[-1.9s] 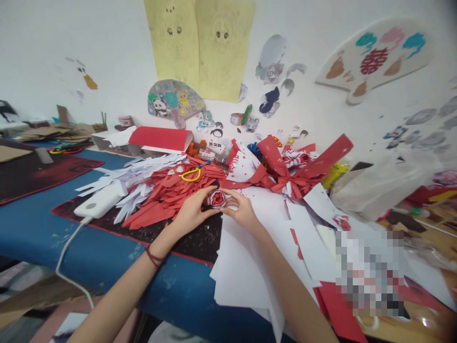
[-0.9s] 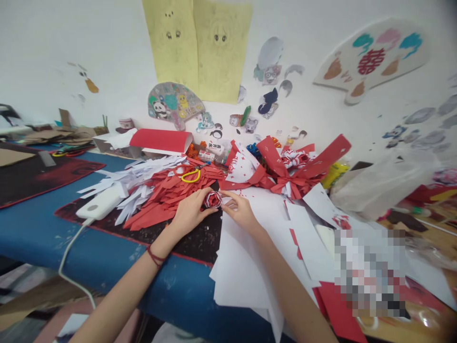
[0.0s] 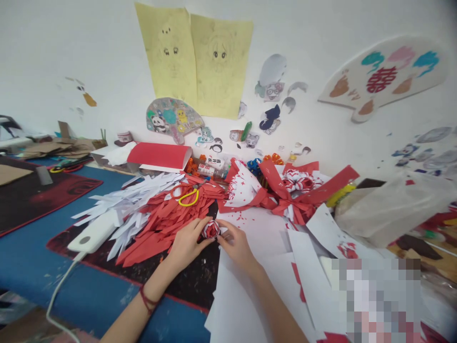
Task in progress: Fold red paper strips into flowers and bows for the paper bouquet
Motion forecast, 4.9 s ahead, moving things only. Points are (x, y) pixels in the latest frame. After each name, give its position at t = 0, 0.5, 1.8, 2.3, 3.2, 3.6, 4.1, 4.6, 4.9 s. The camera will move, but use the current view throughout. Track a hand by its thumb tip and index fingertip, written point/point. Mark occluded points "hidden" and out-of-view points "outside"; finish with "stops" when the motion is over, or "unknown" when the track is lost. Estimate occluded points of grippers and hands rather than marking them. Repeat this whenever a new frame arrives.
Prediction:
red and white paper rose: (211, 230) (211, 230) (210, 232) (209, 230) (213, 229) (227, 223) (236, 218) (246, 214) (251, 212)
left hand: (212, 237)/(212, 219) (212, 239)/(211, 219) (209, 241)/(211, 222) (211, 239)/(209, 218) (212, 241)/(209, 221) (215, 235)/(217, 230) (231, 230)/(228, 228) (240, 220)/(239, 220) (242, 220)/(244, 220)
right hand: (219, 236)/(216, 221) (220, 238)/(215, 221) (217, 240)/(212, 223) (218, 239)/(215, 223) (214, 239)/(217, 217) (228, 227)/(226, 215) (235, 223)/(235, 212) (239, 222)/(240, 210) (244, 219)/(246, 209)

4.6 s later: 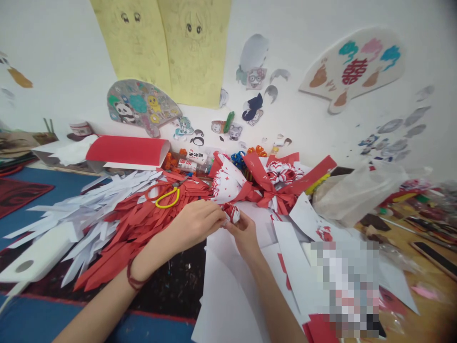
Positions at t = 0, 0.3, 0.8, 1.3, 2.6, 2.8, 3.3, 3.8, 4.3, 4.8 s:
left hand: (225, 222)/(224, 221) (227, 221)/(229, 221) (232, 220)/(228, 219) (232, 216)/(230, 216) (231, 223)/(230, 221) (227, 224)/(227, 224) (227, 221)/(226, 220) (227, 222)/(220, 223) (229, 223)/(224, 226) (230, 228)/(226, 228)
right hand: (225, 223)/(225, 209) (230, 219)/(231, 207) (229, 223)/(234, 203) (235, 219)/(234, 205) (230, 227)/(235, 206) (228, 230)/(234, 204) (227, 229)/(235, 201) (227, 229)/(235, 201) (227, 231)/(234, 202) (224, 234)/(231, 204)

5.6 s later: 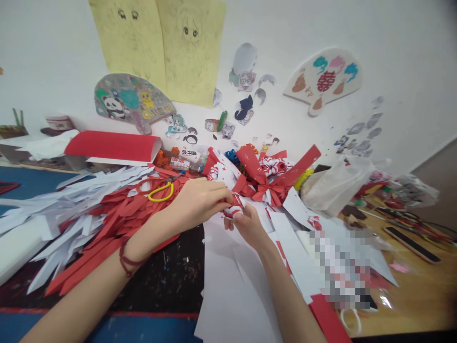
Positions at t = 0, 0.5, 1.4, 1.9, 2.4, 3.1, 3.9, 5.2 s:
left hand: (232, 202)/(229, 203) (233, 203)/(228, 203) (232, 210)/(231, 208) (229, 206)/(229, 206) (227, 208)/(225, 210) (229, 204)/(230, 205) (230, 206)/(222, 212) (230, 194)/(227, 199)
right hand: (235, 214)/(228, 210) (234, 216)/(229, 212) (233, 217)/(225, 216) (232, 217)/(224, 206) (229, 219)/(222, 213) (233, 218)/(223, 211) (230, 213)/(224, 211) (233, 212)/(226, 198)

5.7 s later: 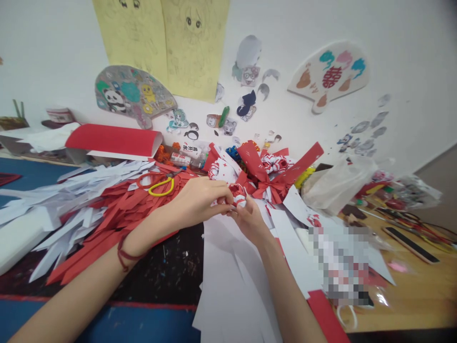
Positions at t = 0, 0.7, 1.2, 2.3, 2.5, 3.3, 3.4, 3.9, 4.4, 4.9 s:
left hand: (233, 207)/(230, 205) (233, 201)/(229, 203) (238, 197)/(234, 203) (232, 199)/(230, 198) (230, 198)/(225, 199) (231, 202)/(228, 205) (231, 203)/(229, 205) (230, 193)/(228, 195) (229, 198)/(223, 199) (229, 194)/(224, 201)
right hand: (237, 206)/(233, 194) (247, 199)/(241, 190) (245, 198)/(239, 194) (242, 201)/(234, 196) (239, 202)/(232, 195) (238, 202)/(233, 197) (238, 201)/(233, 197) (242, 200)/(235, 195) (239, 202)/(233, 198) (237, 203)/(230, 193)

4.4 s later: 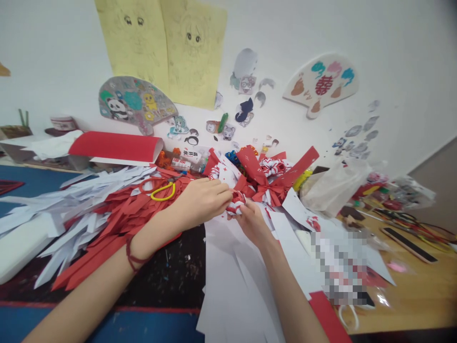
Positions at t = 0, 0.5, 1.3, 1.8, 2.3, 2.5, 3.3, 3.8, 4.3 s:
red and white paper rose: (236, 204) (234, 205) (234, 203) (240, 195) (238, 199) (236, 200) (235, 202) (237, 199) (238, 200)

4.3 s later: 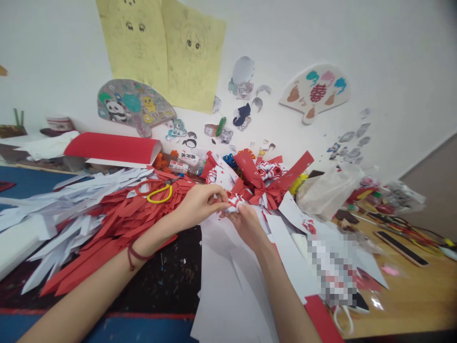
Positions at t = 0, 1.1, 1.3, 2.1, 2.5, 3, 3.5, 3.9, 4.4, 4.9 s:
right hand: (238, 203)/(229, 202) (235, 207)/(229, 199) (230, 211)/(226, 203) (226, 214)/(227, 195) (227, 217)/(229, 193) (227, 218)/(226, 203) (233, 211)/(228, 204) (232, 213)/(226, 205) (230, 214)/(227, 205) (228, 216)/(227, 193)

